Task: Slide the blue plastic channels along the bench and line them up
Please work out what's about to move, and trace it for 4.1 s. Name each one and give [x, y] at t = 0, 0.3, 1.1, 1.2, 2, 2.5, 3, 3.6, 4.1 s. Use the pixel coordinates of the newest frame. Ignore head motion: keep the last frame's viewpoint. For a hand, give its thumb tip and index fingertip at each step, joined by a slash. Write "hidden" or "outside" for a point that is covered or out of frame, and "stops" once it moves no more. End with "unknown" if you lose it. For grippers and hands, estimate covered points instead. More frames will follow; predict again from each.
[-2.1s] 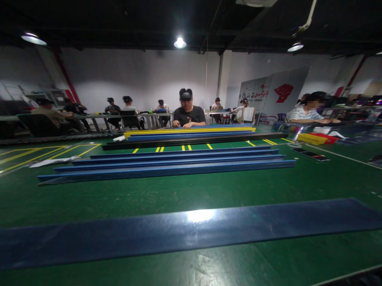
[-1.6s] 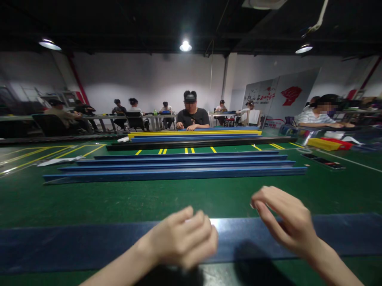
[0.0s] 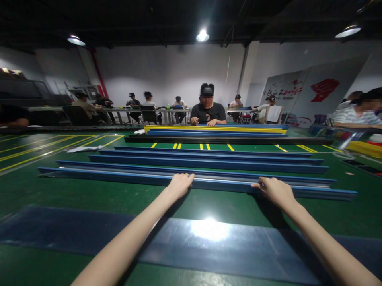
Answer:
long blue plastic channel: [188, 180] [172, 180] [172, 181] [169, 182] [156, 183] [154, 183] [157, 185] [167, 182] [170, 184]
left hand: [188, 183]/[191, 181] [186, 183]/[187, 181] [219, 183]/[218, 183] [214, 183]/[214, 183] [194, 182]/[193, 182] [193, 182]/[190, 181] [218, 184]/[219, 182] [220, 183]/[221, 184] [219, 186]/[219, 185]
right hand: [253, 183]/[261, 189] [231, 181]/[240, 185] [261, 187]/[265, 187] [262, 188]/[266, 188] [260, 192]/[261, 188] [259, 192]/[258, 185] [273, 189]/[273, 185] [274, 191]/[275, 188] [275, 191]/[276, 188]

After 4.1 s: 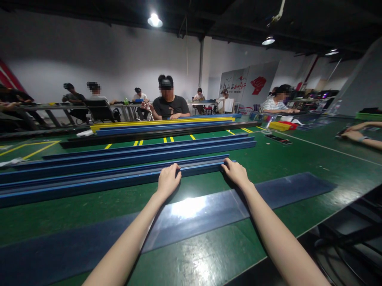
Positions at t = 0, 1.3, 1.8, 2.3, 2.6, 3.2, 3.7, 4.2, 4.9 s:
long blue plastic channel: [116, 180] [114, 182] [110, 183] [102, 185] [102, 185] [103, 185] [103, 185] [102, 185] [107, 185]
right hand: [223, 165]/[224, 163] [223, 165]/[230, 166] [215, 168]/[224, 168] [216, 168]/[225, 169] [216, 169]/[225, 168] [216, 170]/[225, 169] [216, 163]/[224, 168] [205, 186]/[212, 185] [206, 205]/[209, 197]

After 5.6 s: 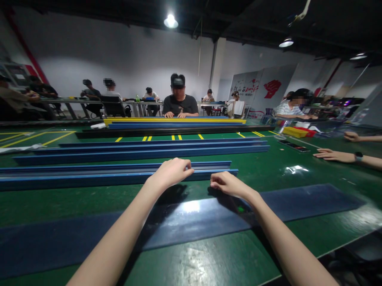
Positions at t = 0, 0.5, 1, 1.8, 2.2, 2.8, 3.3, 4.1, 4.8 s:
long blue plastic channel: [119, 176] [119, 176] [119, 176] [119, 176] [119, 176] [114, 175] [114, 175] [108, 178] [116, 179]
clear plastic film strip: [170, 211] [159, 195] [148, 184] [139, 177] [137, 178] [134, 179] [131, 175] stops
left hand: [192, 170]/[190, 172] [192, 173]/[188, 177] [176, 162]/[176, 166] [170, 158]/[179, 157] [182, 164]/[182, 160] [192, 173]/[192, 162] [190, 174]/[190, 163] [196, 182]/[195, 167] [195, 176]/[192, 168]
right hand: [211, 185]/[214, 188] [221, 164]/[220, 167] [223, 162]/[223, 164] [216, 173]/[202, 161] [215, 172]/[206, 164] [209, 172]/[210, 162] [210, 172]/[211, 161] [215, 171]/[218, 169] [211, 175]/[213, 166]

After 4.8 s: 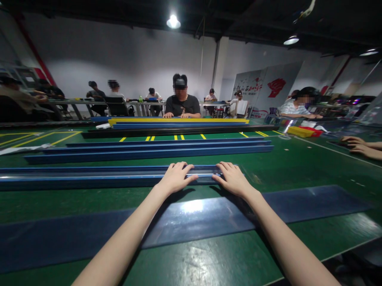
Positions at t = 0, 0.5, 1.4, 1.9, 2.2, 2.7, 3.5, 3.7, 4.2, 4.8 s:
left hand: [197, 176]/[195, 168] [197, 178]/[194, 169] [192, 179]/[188, 169] [184, 177]/[182, 166] [187, 176]/[186, 167] [202, 188]/[204, 175] [199, 184]/[198, 174] [202, 188]/[205, 174] [200, 182]/[192, 178] [203, 188]/[206, 174]
right hand: [214, 175]/[216, 166] [213, 176]/[216, 168] [214, 175]/[216, 169] [216, 173]/[216, 169] [219, 172]/[220, 174] [215, 174]/[212, 174] [224, 172]/[218, 172] [222, 172]/[214, 170] [228, 170]/[223, 168] [223, 173]/[216, 172]

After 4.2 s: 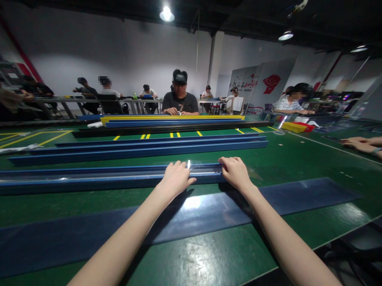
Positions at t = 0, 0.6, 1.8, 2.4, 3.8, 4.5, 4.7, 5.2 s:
left hand: [196, 179]/[188, 175] [199, 185]/[202, 171] [199, 187]/[203, 173] [199, 178]/[193, 176] [199, 178]/[190, 174] [203, 182]/[204, 170] stops
right hand: [224, 166]/[219, 164] [219, 170]/[213, 169] [220, 169]/[213, 168] [226, 165]/[222, 166] [230, 163]/[225, 163] [238, 161]/[231, 160] stops

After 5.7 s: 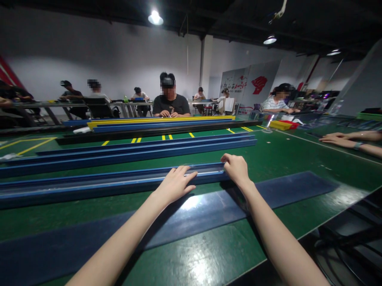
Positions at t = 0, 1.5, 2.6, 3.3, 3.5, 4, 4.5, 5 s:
long blue plastic channel: [115, 184] [126, 185] [121, 184] stops
clear plastic film strip: [121, 180] [131, 181] [125, 181] stops
left hand: [194, 187]/[197, 173] [204, 182]/[208, 178] [202, 182]/[207, 174] [201, 183]/[205, 175] [201, 183]/[204, 175] [201, 182]/[201, 177] stops
right hand: [228, 162]/[221, 162] [230, 160]/[226, 166] [228, 160]/[229, 168] [226, 167]/[229, 170] [226, 166]/[229, 169] [226, 167]/[228, 170] stops

